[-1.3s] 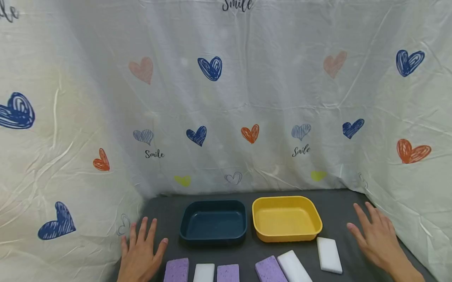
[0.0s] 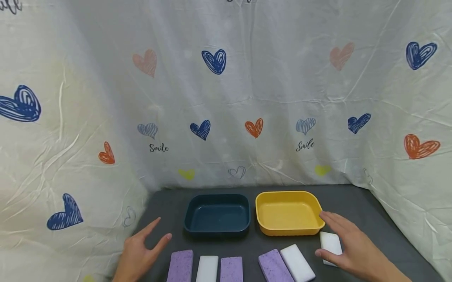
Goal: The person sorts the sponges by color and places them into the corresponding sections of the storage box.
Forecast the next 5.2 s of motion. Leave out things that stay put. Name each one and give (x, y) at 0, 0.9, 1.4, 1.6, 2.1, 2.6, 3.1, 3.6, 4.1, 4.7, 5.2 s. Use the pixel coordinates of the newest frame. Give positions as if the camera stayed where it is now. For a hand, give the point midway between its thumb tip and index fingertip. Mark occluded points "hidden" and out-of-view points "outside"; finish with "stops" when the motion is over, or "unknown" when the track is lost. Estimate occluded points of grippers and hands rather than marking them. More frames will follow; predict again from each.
purple sponge: (275, 268) (275, 268) (275, 268) (275, 268) (275, 268) (272, 266) (272, 268) (272, 268) (269, 257) (250, 219) (228, 208)
left hand: (155, 222) (170, 216) (173, 214) (174, 212) (177, 211) (180, 217) (178, 218) (177, 218) (177, 218) (177, 217) (176, 214)
right hand: (299, 229) (267, 250) (262, 257) (260, 257) (257, 259) (254, 263) (254, 266) (253, 266) (250, 251) (234, 215) (213, 205)

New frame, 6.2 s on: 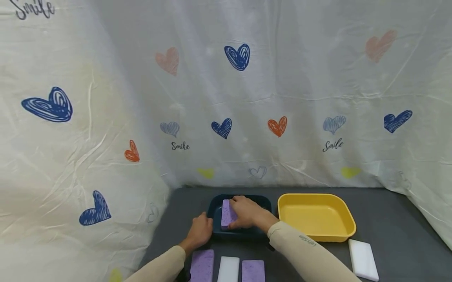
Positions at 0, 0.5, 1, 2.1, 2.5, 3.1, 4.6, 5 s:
right hand: (216, 211) (214, 215) (214, 216) (227, 209) (234, 212) (240, 223) (236, 269) (236, 272)

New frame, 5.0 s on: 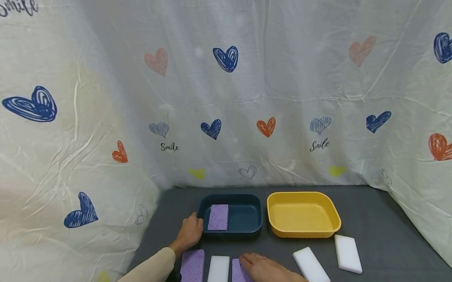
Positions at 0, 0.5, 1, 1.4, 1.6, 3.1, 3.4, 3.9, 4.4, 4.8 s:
purple sponge: (242, 272) (241, 271) (243, 256) (242, 240) (243, 233) (236, 211) (236, 214) (235, 215) stops
right hand: (226, 271) (226, 270) (226, 254) (227, 236) (228, 231) (226, 208) (226, 213) (225, 214) (227, 218) (224, 215)

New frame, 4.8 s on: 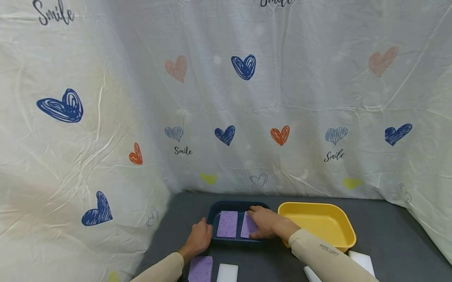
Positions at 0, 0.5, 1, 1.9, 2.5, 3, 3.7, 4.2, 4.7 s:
purple sponge: (201, 269) (201, 269) (201, 269) (201, 269) (201, 269) (199, 271) (201, 271) (205, 271) (213, 268)
white sponge: (227, 273) (227, 273) (227, 273) (227, 273) (227, 273) hidden hidden (222, 281) (230, 275)
right hand: (234, 222) (228, 221) (220, 230) (203, 254) (196, 268) (193, 270) (193, 269) (197, 269) (205, 264)

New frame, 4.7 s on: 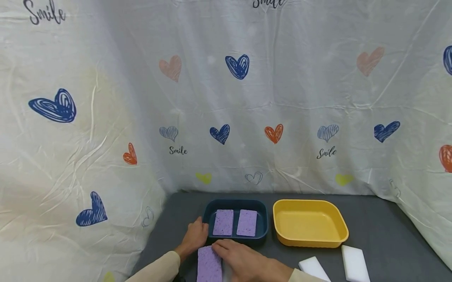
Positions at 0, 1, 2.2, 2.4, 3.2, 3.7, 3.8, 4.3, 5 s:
purple sponge: (210, 266) (225, 240) (238, 215) (238, 216) (233, 217) stops
white sponge: (227, 272) (237, 267) stops
right hand: (201, 263) (216, 238) (229, 212) (229, 213) (224, 213) (224, 214) (224, 214) (223, 218) (224, 220)

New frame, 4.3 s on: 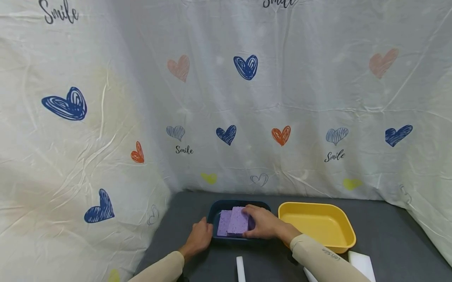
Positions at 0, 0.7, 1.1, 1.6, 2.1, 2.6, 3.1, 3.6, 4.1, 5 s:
left hand: (195, 217) (195, 217) (196, 217) (196, 216) (194, 213) (191, 202) (198, 190) (212, 195) (225, 220) (234, 261)
right hand: (228, 219) (228, 221) (230, 220) (242, 212) (263, 205) (286, 203) (307, 203) (321, 206) (323, 212) (326, 213)

